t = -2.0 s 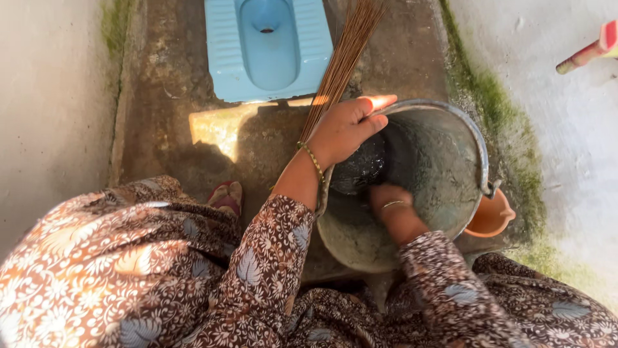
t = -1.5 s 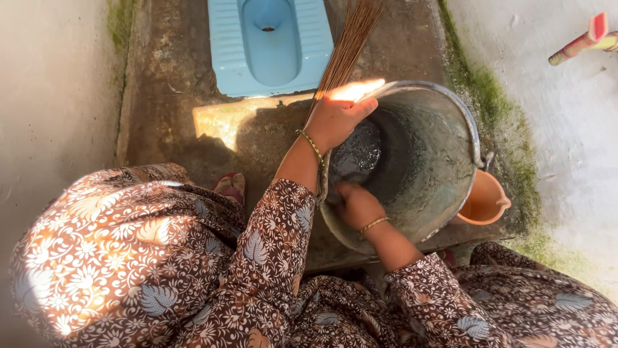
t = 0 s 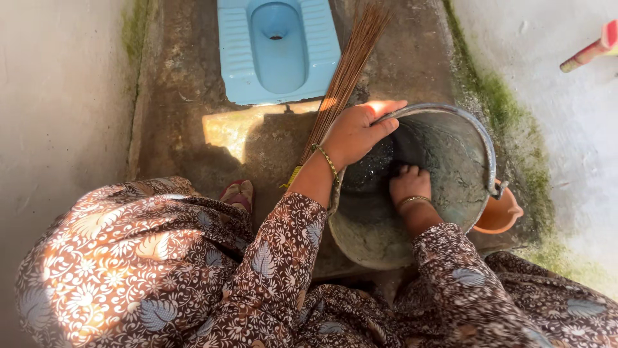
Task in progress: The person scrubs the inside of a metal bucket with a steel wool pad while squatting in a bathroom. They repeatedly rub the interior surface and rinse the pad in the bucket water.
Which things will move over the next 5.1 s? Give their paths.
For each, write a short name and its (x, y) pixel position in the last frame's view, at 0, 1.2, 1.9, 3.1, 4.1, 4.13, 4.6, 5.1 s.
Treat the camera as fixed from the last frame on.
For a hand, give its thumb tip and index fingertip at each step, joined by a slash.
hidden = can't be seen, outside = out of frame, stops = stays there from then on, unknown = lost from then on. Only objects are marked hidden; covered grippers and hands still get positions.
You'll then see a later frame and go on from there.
metal bucket with handle: (409, 189) (406, 196) (410, 194) (401, 190) (399, 157) (401, 158) (417, 167) (422, 182)
steel wool pad: (397, 169) (398, 199) (407, 196) hidden (415, 217) (419, 215) (440, 185) (437, 139)
left hand: (394, 125)/(402, 104) (381, 125)/(387, 104) (387, 127)/(393, 106) (357, 130)/(354, 110) (326, 143)/(322, 140) (327, 148)/(322, 146) (340, 145)/(324, 137) (347, 131)/(344, 125)
right hand: (397, 188)/(398, 187) (394, 212)/(393, 209) (403, 209)/(405, 206) (423, 218)/(424, 217) (409, 215)/(412, 208) (414, 214)/(416, 207) (442, 197)/(443, 173) (436, 153)/(439, 131)

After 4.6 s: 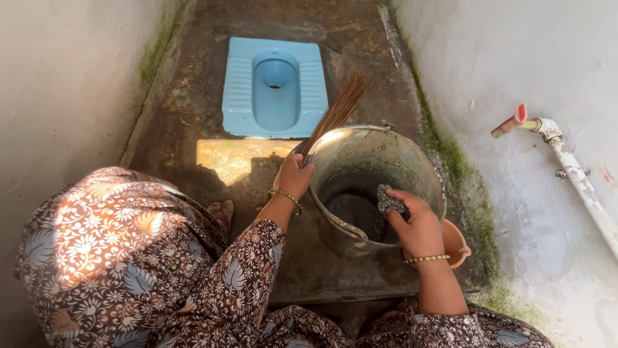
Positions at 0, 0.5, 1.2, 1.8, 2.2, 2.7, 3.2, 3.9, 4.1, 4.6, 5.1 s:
metal bucket with handle: (375, 191) (379, 206) (361, 201) (366, 200) (360, 202) (356, 206) stops
steel wool pad: (389, 200) (389, 165) (366, 220) (377, 225) (367, 239) (357, 248) (353, 243) (369, 208) (351, 241) (351, 240) (378, 218)
left hand: (313, 166)/(300, 159) (320, 157)/(318, 152) (355, 145)/(389, 152) (319, 164)/(392, 154) (318, 164)/(387, 155) (329, 165)/(375, 161) (328, 163)/(386, 176) (330, 156)/(390, 189) (323, 159)/(377, 191) (328, 161)/(383, 191) (336, 171)/(390, 185)
right hand: (391, 210)/(392, 191) (388, 176)/(391, 159) (361, 242)/(364, 218) (375, 238)/(381, 219) (359, 254)/(367, 238) (350, 258)/(358, 244) (342, 250)/(354, 246) (359, 224)/(373, 217) (340, 249)/(355, 241) (340, 251)/(357, 244) (367, 227)/(382, 220)

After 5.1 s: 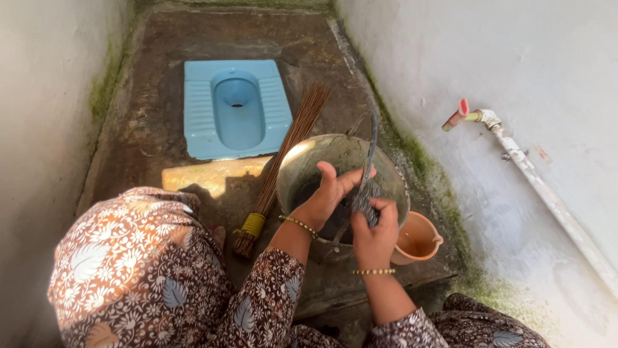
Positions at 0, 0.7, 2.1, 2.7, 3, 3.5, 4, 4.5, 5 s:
metal bucket with handle: (343, 191) (343, 179) (332, 198) (332, 202) stops
steel wool pad: (366, 201) (388, 114) (364, 126) (376, 131) (346, 125) (362, 131) (379, 139) (373, 136) (369, 164)
left hand: (324, 162)/(372, 171) (356, 175)/(374, 194) (318, 173)/(331, 170) (319, 164)/(326, 169) (317, 160)/(322, 163) (320, 162)/(325, 167) (320, 163)/(324, 169) (314, 158)/(320, 164) (314, 156)/(322, 160)
right hand: (358, 211)/(370, 202) (377, 115)/(389, 112) (374, 135)/(361, 125) (374, 135)/(376, 114) (360, 142)/(351, 128) (373, 148)/(370, 126) (375, 147)/(383, 132) (371, 148)/(380, 131) (378, 164)/(375, 160)

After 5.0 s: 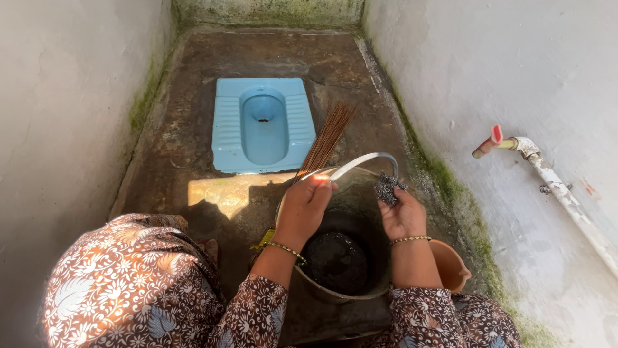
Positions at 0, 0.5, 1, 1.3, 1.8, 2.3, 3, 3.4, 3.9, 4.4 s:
metal bucket with handle: (346, 236) (345, 238) (345, 234) (343, 232) (344, 237) (344, 235) (342, 235) (340, 233) (343, 236) (358, 228)
steel wool pad: (387, 189) (367, 167) (380, 164) (381, 168) (364, 164) (367, 163) (366, 161) (383, 181) (350, 163) (318, 228)
left hand: (327, 185)/(336, 189) (325, 184)/(329, 185) (329, 186)/(334, 187) (329, 184)/(334, 187) (323, 182)/(329, 181) (325, 181)/(332, 180) (324, 181)/(331, 180) (328, 180)/(335, 182) (329, 182)/(324, 149) (335, 176)/(343, 151)
right hand: (398, 190)/(394, 186) (376, 165)/(385, 161) (386, 166)/(394, 163) (386, 170)/(393, 169) (371, 164)/(378, 162) (372, 165)/(378, 163) (375, 164)/(381, 162) (393, 175)/(398, 174) (354, 168)/(361, 166) (320, 221)/(320, 214)

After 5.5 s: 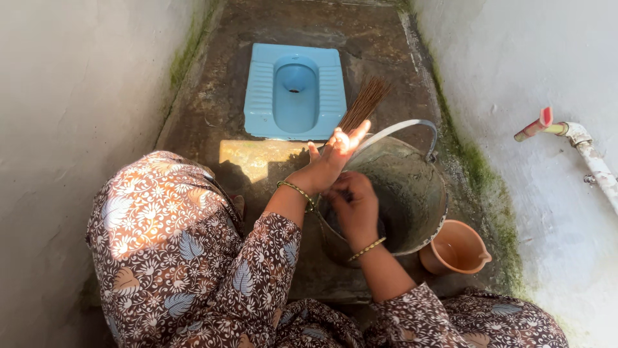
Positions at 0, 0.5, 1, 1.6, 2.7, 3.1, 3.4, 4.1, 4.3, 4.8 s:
metal bucket with handle: (380, 201) (370, 203) (367, 200) (365, 196) (369, 200) (367, 198) (366, 198) stops
steel wool pad: (333, 195) (411, 143) (418, 125) (392, 134) (403, 127) (418, 147) (415, 137) (427, 138) (380, 126) (361, 130)
left hand: (349, 143)/(362, 127) (359, 155)/(361, 150) (367, 154)/(369, 162) (365, 151)/(369, 157) (359, 151)/(361, 158) (362, 155)/(362, 165) (361, 155)/(362, 165) (360, 147)/(376, 145) (351, 144)/(356, 113) (297, 114)/(338, 100)
right hand: (329, 195)/(334, 190) (394, 164)/(397, 148) (404, 147)/(409, 125) (394, 148)/(382, 132) (393, 147)/(390, 129) (412, 149)/(427, 136) (412, 144)/(424, 129) (416, 138)/(432, 115) (375, 149)/(365, 137) (357, 159)/(347, 145)

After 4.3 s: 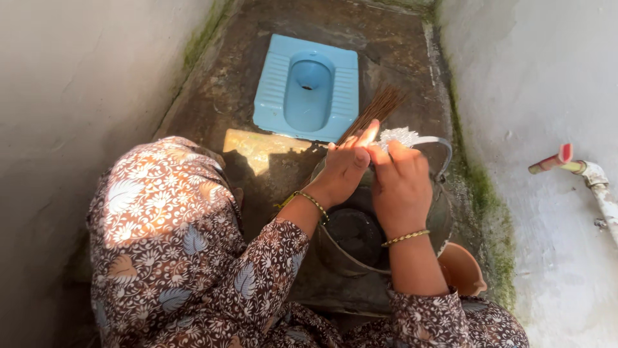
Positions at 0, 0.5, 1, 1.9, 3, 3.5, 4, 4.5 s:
metal bucket with handle: (375, 211) (370, 206) (379, 202) (383, 195) (379, 188) (379, 188) (379, 193) (381, 185)
steel wool pad: (397, 141) (379, 143) (384, 151) (338, 201) (394, 243) (417, 236) (437, 243) (474, 236)
left hand: (367, 155)/(373, 124) (314, 115)/(355, 108) (373, 144)/(378, 124) (377, 140)/(370, 136) (360, 129)/(356, 114) (359, 121)/(357, 111) (379, 163)/(372, 153) (378, 248)/(375, 238)
right hand: (387, 164)/(381, 150) (369, 172)/(363, 155) (390, 153)/(385, 154) (342, 212)/(336, 195) (400, 259)/(391, 250) (416, 252)/(412, 236) (440, 254)/(441, 237) (473, 242)/(489, 225)

